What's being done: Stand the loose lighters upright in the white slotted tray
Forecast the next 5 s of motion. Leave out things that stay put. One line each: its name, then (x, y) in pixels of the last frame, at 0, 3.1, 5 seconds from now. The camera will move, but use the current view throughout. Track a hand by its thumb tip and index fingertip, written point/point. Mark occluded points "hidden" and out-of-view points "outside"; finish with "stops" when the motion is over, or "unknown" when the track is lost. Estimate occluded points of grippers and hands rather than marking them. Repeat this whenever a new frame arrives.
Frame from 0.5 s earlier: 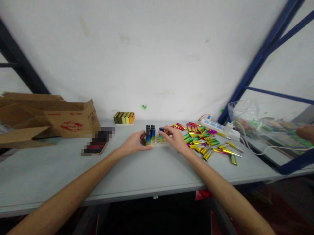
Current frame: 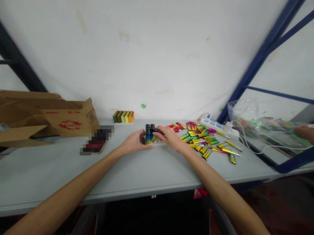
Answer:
right hand: (154, 134)/(156, 135) (217, 143)/(213, 140) (209, 134)/(207, 135)

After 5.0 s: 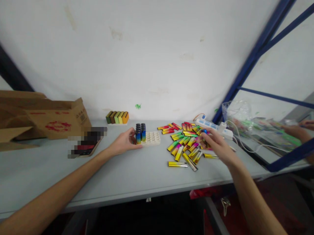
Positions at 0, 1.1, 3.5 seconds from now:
blue and gold lighter: (204, 134) (149, 131) (144, 138)
right hand: (202, 135)/(201, 135) (147, 129)/(147, 133) (184, 166)/(182, 158)

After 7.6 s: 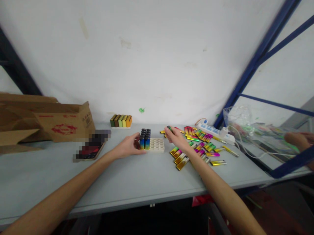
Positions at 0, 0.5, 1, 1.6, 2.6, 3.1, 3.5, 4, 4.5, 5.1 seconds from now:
green and gold lighter: (170, 130) (172, 132) (159, 130) (154, 135) stops
green and gold lighter: hidden hidden hidden hidden (190, 142) (179, 137) (162, 136) (163, 138) (168, 137) (168, 136)
right hand: (164, 128)/(168, 135) (165, 130)/(170, 137) (155, 131)/(154, 130) (154, 135)/(153, 131) (194, 145)/(187, 145) (183, 138)/(179, 132) (162, 131)/(160, 126) (160, 132)/(159, 132) (166, 132)/(168, 140) (167, 131)/(168, 139)

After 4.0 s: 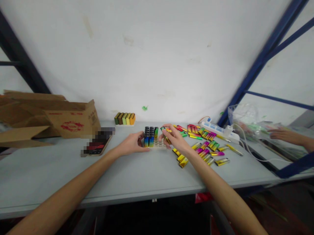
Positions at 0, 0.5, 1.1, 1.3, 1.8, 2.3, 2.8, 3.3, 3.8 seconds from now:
green and gold lighter: (166, 135) (170, 135) (171, 133) (170, 135) (162, 134) (158, 134) stops
right hand: (163, 130)/(162, 129) (169, 130)/(170, 137) (170, 129)/(171, 136) (169, 130)/(170, 137) (160, 133)/(160, 130) (158, 134)/(157, 131) (157, 137)/(157, 134) (186, 131)/(182, 132) (187, 138)/(182, 137)

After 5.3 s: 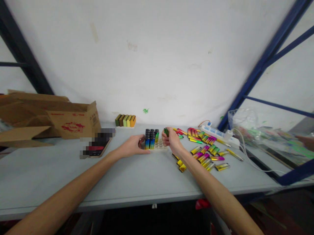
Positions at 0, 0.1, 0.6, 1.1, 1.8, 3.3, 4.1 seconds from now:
green and gold lighter: (166, 133) (167, 133) (164, 132) (163, 136) (157, 139) stops
green and gold lighter: hidden hidden hidden hidden hidden (179, 133) (168, 135)
right hand: (165, 129)/(167, 136) (165, 130)/(167, 137) (163, 127)/(160, 128) (158, 134)/(165, 137) (156, 139)/(159, 138) (175, 130)/(173, 129) (167, 129)/(166, 134)

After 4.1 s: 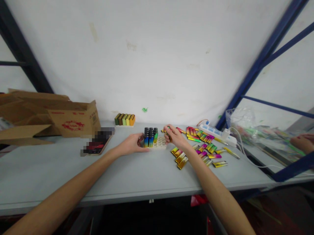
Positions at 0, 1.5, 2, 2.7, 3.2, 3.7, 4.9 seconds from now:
green and gold lighter: (167, 134) (157, 139) stops
green and gold lighter: (174, 150) (174, 150) (174, 150) (174, 150) (174, 150) (174, 147) (164, 137)
right hand: (166, 128)/(165, 132) (157, 136)/(159, 135) (154, 140)/(158, 139) (194, 126)/(193, 126) (187, 146)/(184, 145) (180, 148)/(177, 146) (162, 128)/(164, 136)

